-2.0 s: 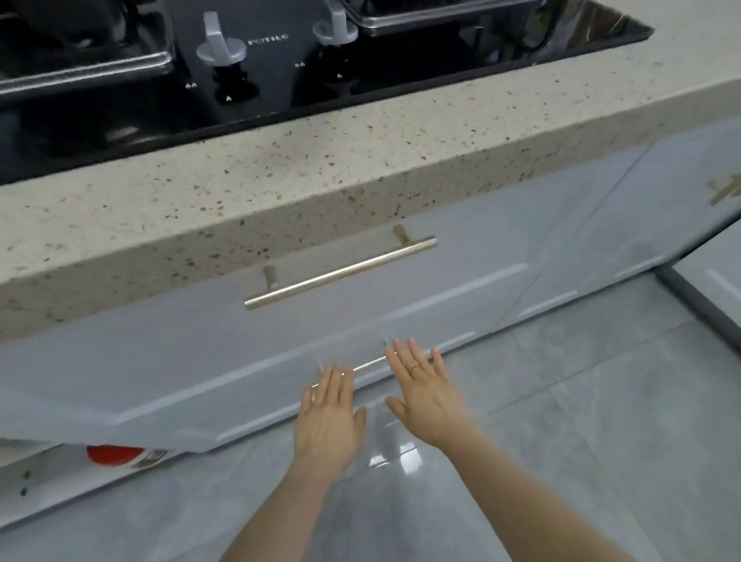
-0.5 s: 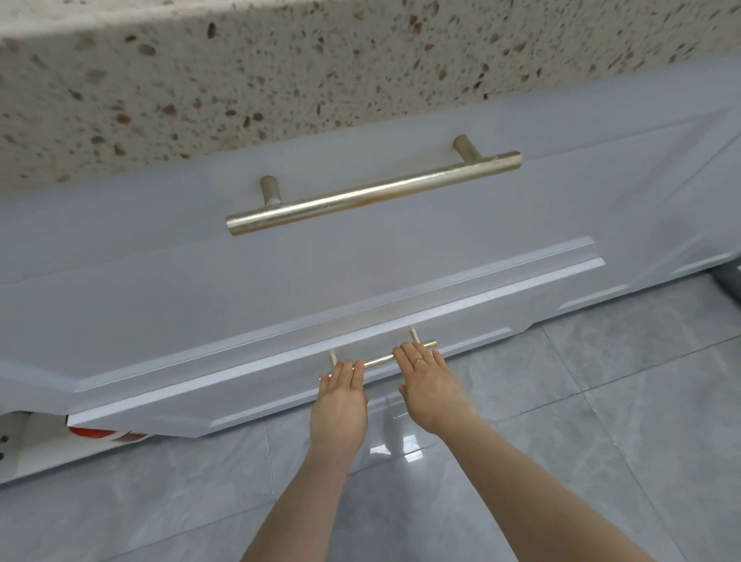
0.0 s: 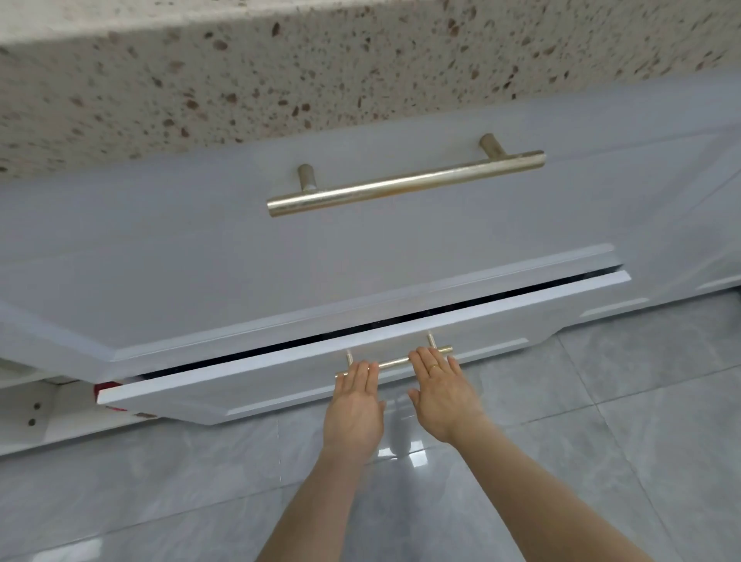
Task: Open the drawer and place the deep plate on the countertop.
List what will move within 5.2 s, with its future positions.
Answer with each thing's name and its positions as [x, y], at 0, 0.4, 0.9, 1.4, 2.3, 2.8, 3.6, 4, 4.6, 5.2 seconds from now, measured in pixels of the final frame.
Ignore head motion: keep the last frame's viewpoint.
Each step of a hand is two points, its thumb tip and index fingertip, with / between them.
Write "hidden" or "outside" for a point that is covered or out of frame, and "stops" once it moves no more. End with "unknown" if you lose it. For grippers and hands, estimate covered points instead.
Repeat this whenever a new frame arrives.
white drawer with wire dish rack: [376, 353] [385, 385] [391, 416] [400, 467] [415, 447] [389, 443] stops
blue-rimmed oval deep plate: hidden hidden [310, 349] [310, 349] [310, 349] [310, 349] [319, 360] [321, 360] [320, 370] [400, 429]
left hand: [382, 386]/[372, 347] [408, 539]/[398, 470] outside outside outside [383, 530]/[359, 461] [266, 393]/[241, 380] [259, 383]/[251, 370] [241, 399]/[241, 389] [280, 465]/[288, 441]
right hand: [408, 379]/[411, 342] [431, 477]/[443, 402] outside/[471, 501] outside outside [385, 543]/[379, 465] [360, 362]/[372, 337] [362, 351]/[375, 346] [376, 362]/[382, 351] [511, 423]/[500, 394]

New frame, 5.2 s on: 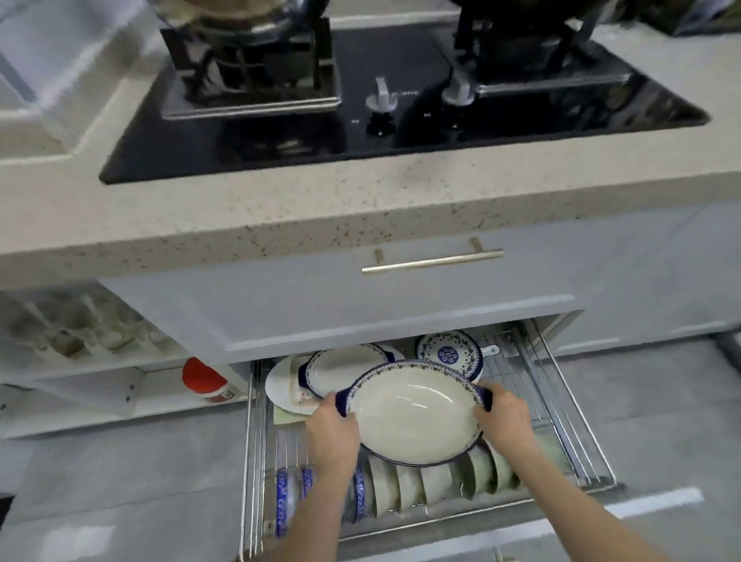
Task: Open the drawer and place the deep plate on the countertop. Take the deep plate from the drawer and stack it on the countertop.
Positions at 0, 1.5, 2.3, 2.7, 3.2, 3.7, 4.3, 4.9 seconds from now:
blue-rimmed oval deep plate: [413, 413] outside outside outside outside stops
left hand: [344, 417]/[347, 406] outside outside outside outside [503, 211]/[476, 155] [319, 402]/[296, 373] [315, 386]/[295, 368]
right hand: [485, 407]/[480, 390] outside outside outside outside [510, 212]/[521, 153] [377, 389]/[376, 353] [383, 367]/[386, 345]

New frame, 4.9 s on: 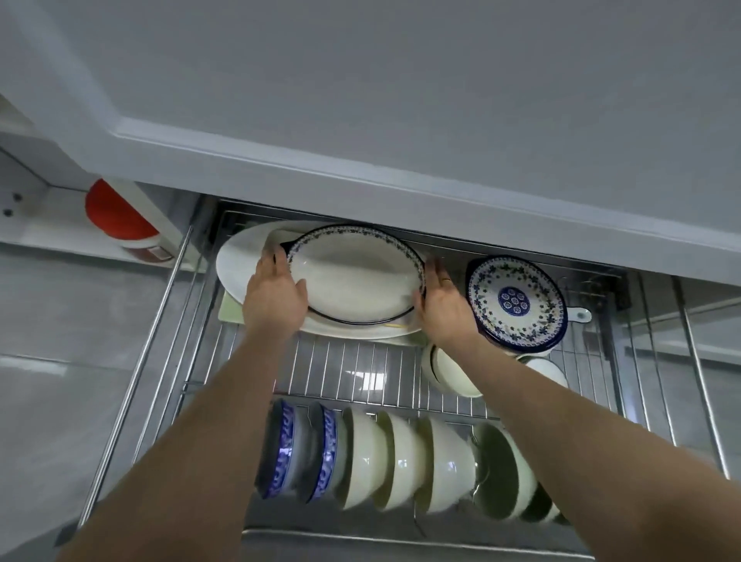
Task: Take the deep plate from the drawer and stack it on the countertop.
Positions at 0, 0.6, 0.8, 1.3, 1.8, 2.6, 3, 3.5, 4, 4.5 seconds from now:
blue-rimmed oval deep plate: [353, 273] [353, 288] [359, 341] outside hidden hidden hidden hidden hidden hidden
left hand: [298, 280]/[274, 242] [259, 297]/[249, 245] [258, 363]/[226, 307] unknown
right hand: [417, 286]/[431, 253] [439, 304]/[439, 269] [465, 345]/[460, 303] outside unknown

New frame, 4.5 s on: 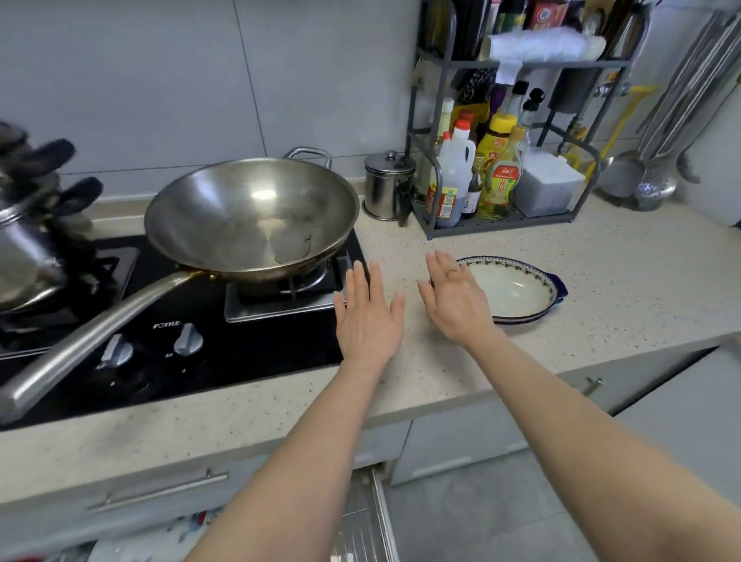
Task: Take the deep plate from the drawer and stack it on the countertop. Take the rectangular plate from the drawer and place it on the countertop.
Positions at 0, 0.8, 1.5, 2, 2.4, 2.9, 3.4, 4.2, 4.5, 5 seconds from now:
rectangular floral plate: [162, 545] [162, 545] [162, 545] [162, 545] [161, 546] outside outside [357, 489] [523, 392] [661, 317]
left hand: [395, 289]/[367, 258] outside/[20, 557] outside [147, 560]/[131, 544] outside/[124, 554] outside outside [252, 485]/[270, 446] [418, 393]/[433, 359] [570, 333]/[568, 302]
right hand: [420, 279]/[431, 250] outside/[125, 527] outside/[190, 535] [211, 540]/[214, 514] [233, 532]/[230, 501] [225, 555]/[222, 531] outside [482, 529]/[476, 473] [636, 440]/[618, 396] outside

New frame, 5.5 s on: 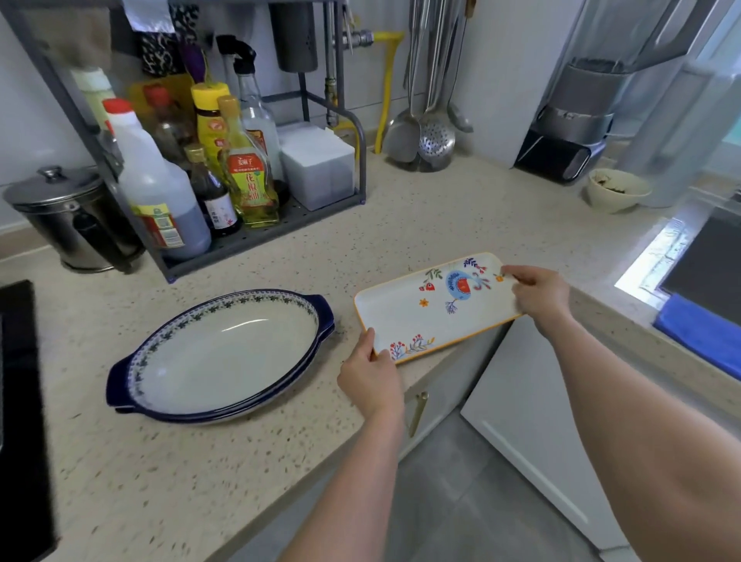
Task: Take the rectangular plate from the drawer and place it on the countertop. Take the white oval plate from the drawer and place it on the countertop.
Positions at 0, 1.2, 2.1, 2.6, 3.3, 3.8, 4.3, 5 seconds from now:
rectangular floral plate: [438, 307] [407, 269] [389, 230] stops
left hand: [377, 355]/[366, 331] [373, 301]/[361, 294] [379, 280]/[345, 255] [365, 269]/[334, 230] unknown
right hand: [522, 289]/[503, 270] [450, 269]/[483, 253] [420, 263]/[439, 241] [375, 236]/[396, 199] outside unknown

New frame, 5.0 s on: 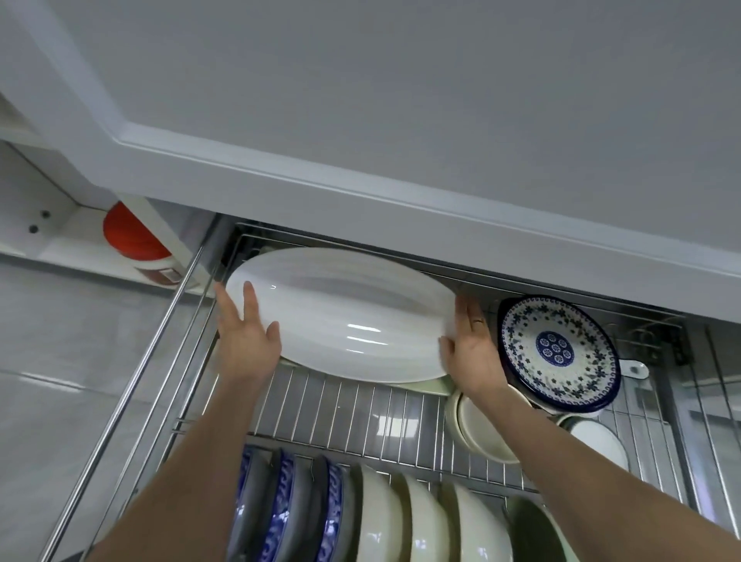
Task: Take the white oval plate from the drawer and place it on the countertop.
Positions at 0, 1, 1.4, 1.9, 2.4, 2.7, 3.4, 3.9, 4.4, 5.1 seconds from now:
large white oval plate: [345, 315] [393, 388] hidden hidden hidden hidden hidden hidden hidden hidden
left hand: [272, 319]/[243, 281] [226, 374]/[151, 308] [199, 523]/[86, 405] unknown
right hand: [446, 334]/[461, 293] [544, 402]/[540, 333] outside/[736, 419] unknown

